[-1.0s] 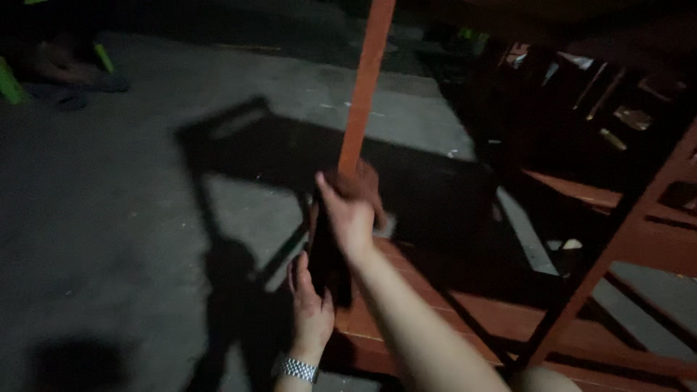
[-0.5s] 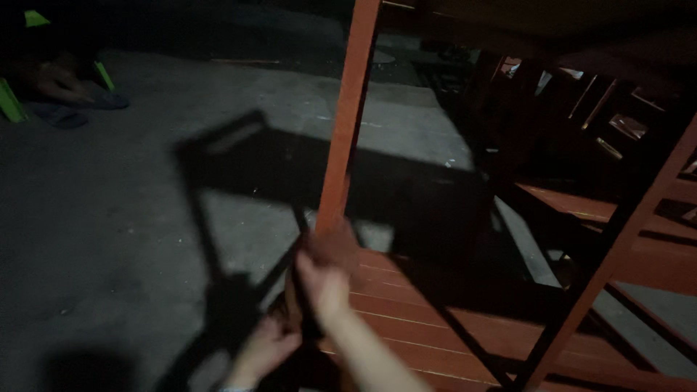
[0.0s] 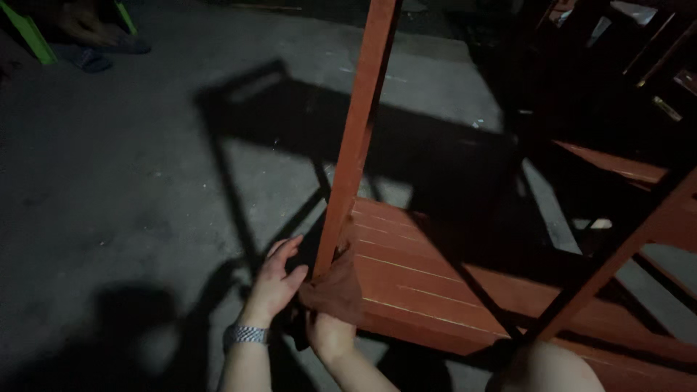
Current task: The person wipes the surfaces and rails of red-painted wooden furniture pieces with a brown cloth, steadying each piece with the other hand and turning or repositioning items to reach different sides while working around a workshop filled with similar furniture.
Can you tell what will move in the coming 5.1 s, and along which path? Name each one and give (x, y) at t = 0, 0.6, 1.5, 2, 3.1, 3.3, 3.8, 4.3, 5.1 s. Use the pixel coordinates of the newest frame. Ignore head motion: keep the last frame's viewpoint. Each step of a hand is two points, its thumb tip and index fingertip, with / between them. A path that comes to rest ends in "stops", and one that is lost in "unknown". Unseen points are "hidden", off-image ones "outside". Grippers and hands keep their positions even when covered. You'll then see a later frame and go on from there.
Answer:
brown cloth: (333, 287) (320, 235) outside (366, 86) (331, 205) (326, 208) (324, 215) (324, 247) (448, 233)
left hand: (301, 268)/(298, 238) (295, 232)/(290, 233) (342, 48)/(339, 39) (335, 121)/(333, 115) (308, 213)/(306, 221) (308, 218)/(306, 220) (309, 227)/(303, 217) (294, 258)/(292, 251) (394, 255)/(385, 227)
right hand: (309, 298)/(315, 280) (311, 220)/(309, 209) outside (355, 87)/(361, 66) (317, 206)/(309, 206) (311, 210)/(305, 211) (319, 206)/(308, 203) (333, 237)/(329, 226) (470, 234)/(448, 238)

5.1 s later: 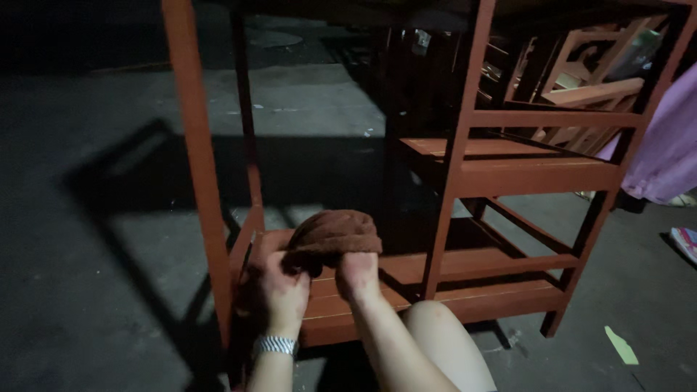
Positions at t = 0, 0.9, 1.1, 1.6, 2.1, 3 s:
brown cloth: (332, 236) (473, 240) (448, 206) (426, 260) (453, 171) (440, 197)
left hand: (300, 269)/(286, 248) (425, 242)/(441, 233) (402, 227)/(414, 223) (383, 232)/(394, 231) (382, 225)/(392, 224) (384, 208)/(391, 204)
right hand: (339, 232)/(326, 241) (442, 245)/(485, 228) (435, 209)/(477, 195) (412, 279)/(447, 249) (410, 190)/(457, 152) (423, 207)/(457, 178)

